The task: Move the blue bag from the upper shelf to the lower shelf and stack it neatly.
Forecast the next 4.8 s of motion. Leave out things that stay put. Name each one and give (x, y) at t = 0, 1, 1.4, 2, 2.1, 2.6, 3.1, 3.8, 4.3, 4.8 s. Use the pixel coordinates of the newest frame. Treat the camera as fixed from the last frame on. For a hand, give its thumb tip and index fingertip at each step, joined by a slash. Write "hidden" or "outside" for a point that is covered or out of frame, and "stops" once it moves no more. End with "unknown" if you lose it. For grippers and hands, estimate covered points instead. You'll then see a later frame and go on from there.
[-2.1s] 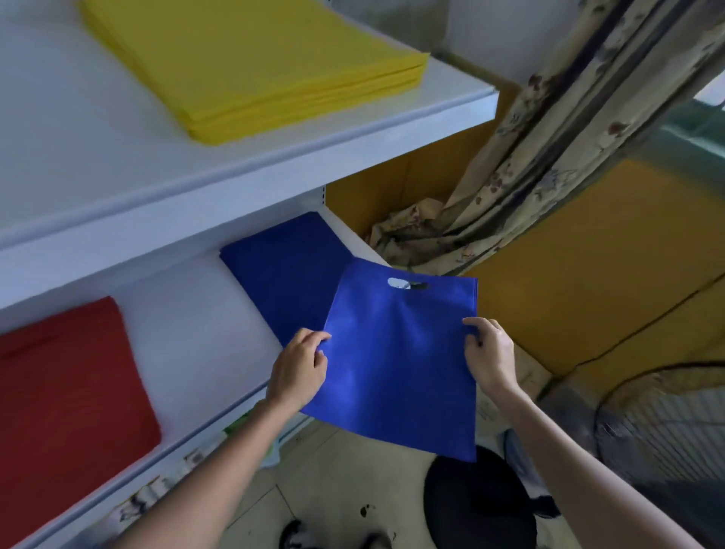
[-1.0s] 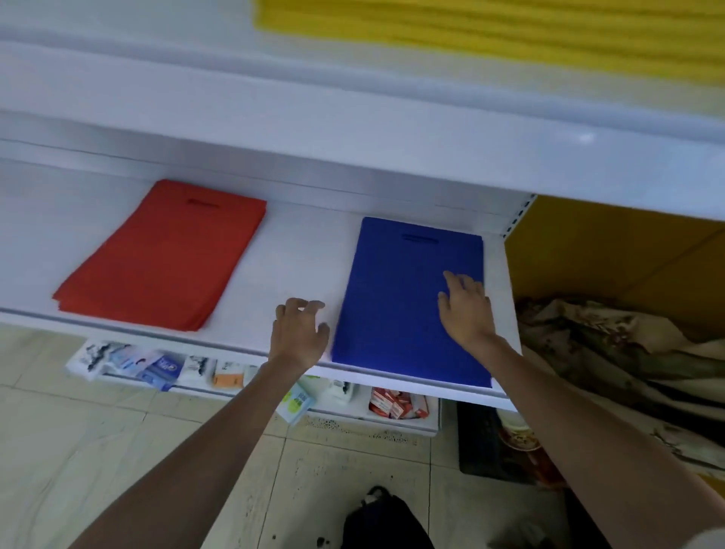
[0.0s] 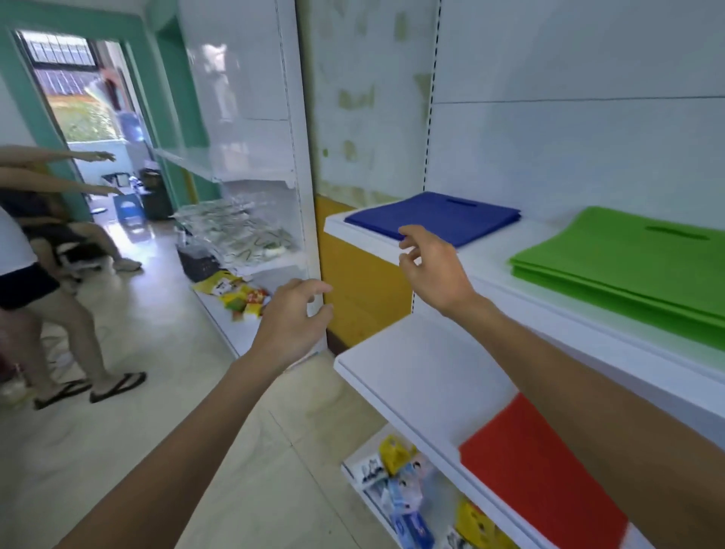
blue fabric bag: (436, 216) (436, 216) (438, 226) (534, 194) (611, 229) hidden outside outside outside outside
left hand: (327, 299)/(334, 285) (386, 207)/(387, 208) (387, 200)/(387, 199) (437, 173)/(450, 158) (483, 192)/(501, 173) outside outside outside outside (548, 492)/(554, 476)
right hand: (404, 253)/(401, 227) (480, 202)/(502, 198) (488, 221)/(504, 220) (607, 161)/(616, 141) outside unknown

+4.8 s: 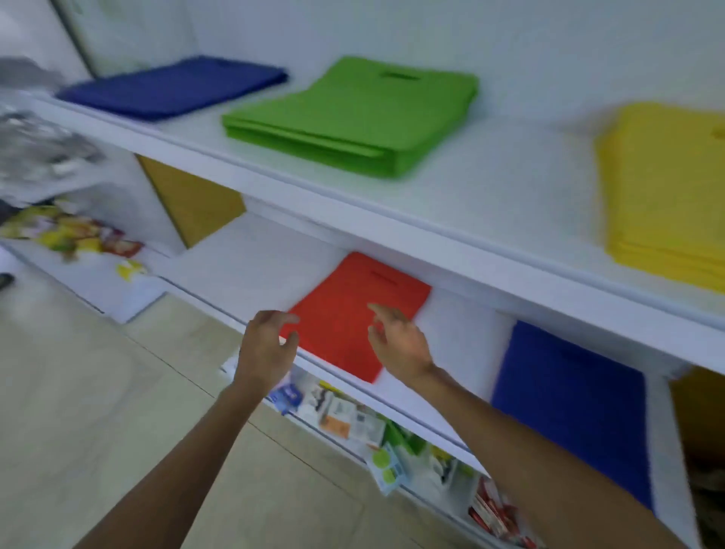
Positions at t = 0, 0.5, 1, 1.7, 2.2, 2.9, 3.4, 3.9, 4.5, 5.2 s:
blue fabric bag: (176, 86) (176, 86) (176, 86) (176, 86) (198, 91) (247, 46) (599, 497) outside (571, 452) (564, 398)
left hand: (288, 333)/(297, 320) outside (39, 73)/(49, 62) (131, 78)/(133, 69) (119, 65)/(124, 65) (141, 30)/(155, 11) (424, 314)/(467, 300) (497, 481)/(530, 479) (503, 426)/(513, 412) (475, 402)/(475, 384)
right hand: (371, 325)/(368, 298) (59, 122)/(58, 87) (89, 27)/outside (232, 84)/(247, 90) (232, 78)/(232, 73) (257, 9)/outside outside outside (673, 498)/(682, 469) (598, 420)/(604, 396)

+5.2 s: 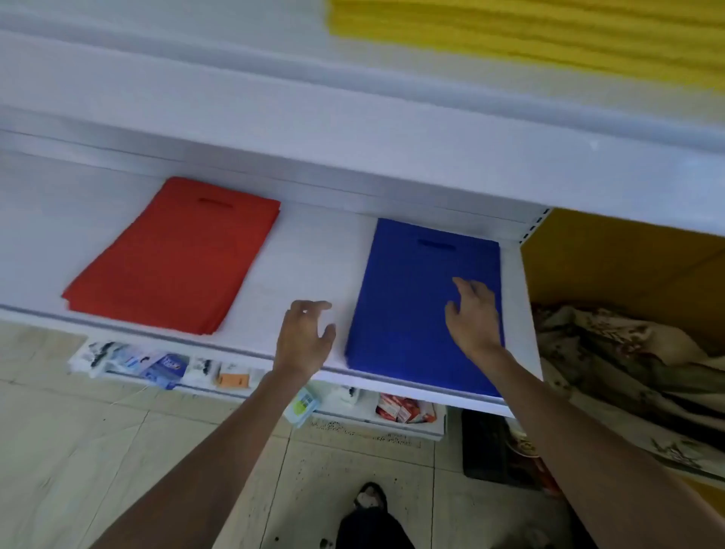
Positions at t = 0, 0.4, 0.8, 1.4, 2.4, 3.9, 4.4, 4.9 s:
blue fabric bag: outside outside outside outside outside outside (431, 470) (441, 315)
left hand: (328, 320)/(328, 300) outside unknown
right hand: (453, 300)/(458, 275) (97, 283)/(90, 242) outside outside outside unknown

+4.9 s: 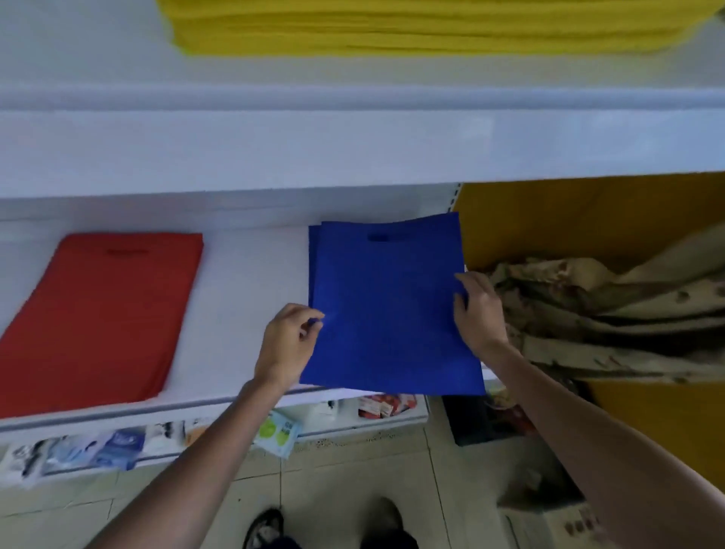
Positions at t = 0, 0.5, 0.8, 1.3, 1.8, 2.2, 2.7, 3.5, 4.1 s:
blue fabric bag: (391, 306) (386, 296) (290, 302) stops
left hand: (315, 321)/(322, 316) (328, 333)/(315, 304) (222, 353)/(227, 333) unknown
right hand: (460, 292)/(458, 271) (433, 294)/(437, 271) (335, 290)/(325, 264) outside unknown

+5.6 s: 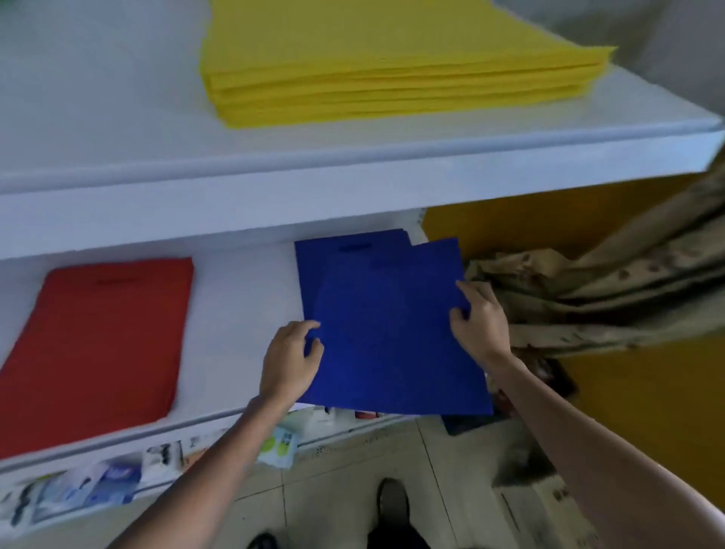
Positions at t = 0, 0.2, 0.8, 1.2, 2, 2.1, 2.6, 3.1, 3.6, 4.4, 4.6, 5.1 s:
blue fabric bag: (393, 331) (381, 302) (355, 289) stops
blue fabric bag: outside outside outside outside outside outside outside outside hidden outside outside (415, 411)
left hand: (315, 338)/(317, 321) (317, 325)/(312, 307) (304, 348)/(280, 317) outside unknown
right hand: (457, 303)/(459, 278) (428, 286)/(434, 254) (394, 304)/(393, 275) (39, 418)/(5, 375) unknown

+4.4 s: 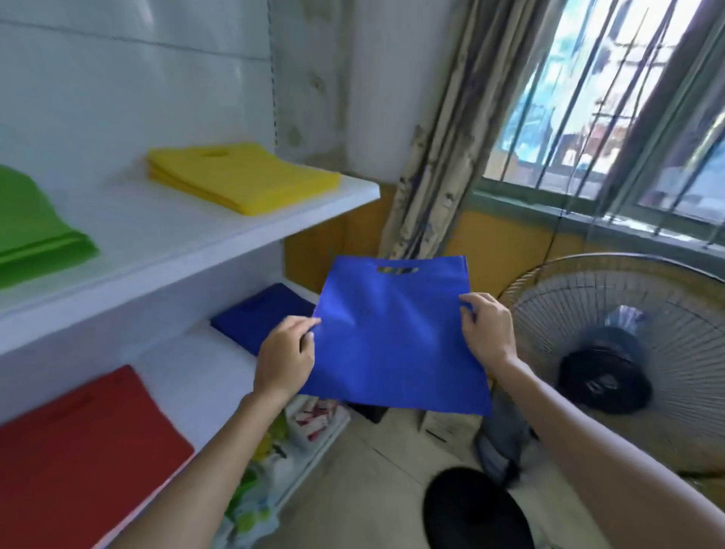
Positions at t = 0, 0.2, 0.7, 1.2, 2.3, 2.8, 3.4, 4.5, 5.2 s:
blue fabric bag: (397, 334) (395, 347) (345, 324) (292, 311) (263, 315) stops
left hand: (305, 332)/(316, 319) (320, 346)/(328, 335) (290, 337)/(292, 327) (271, 342)/(255, 338) outside unknown
right hand: (469, 310)/(462, 295) (455, 326)/(451, 316) (385, 301)/(380, 294) (310, 303)/(306, 287) outside unknown

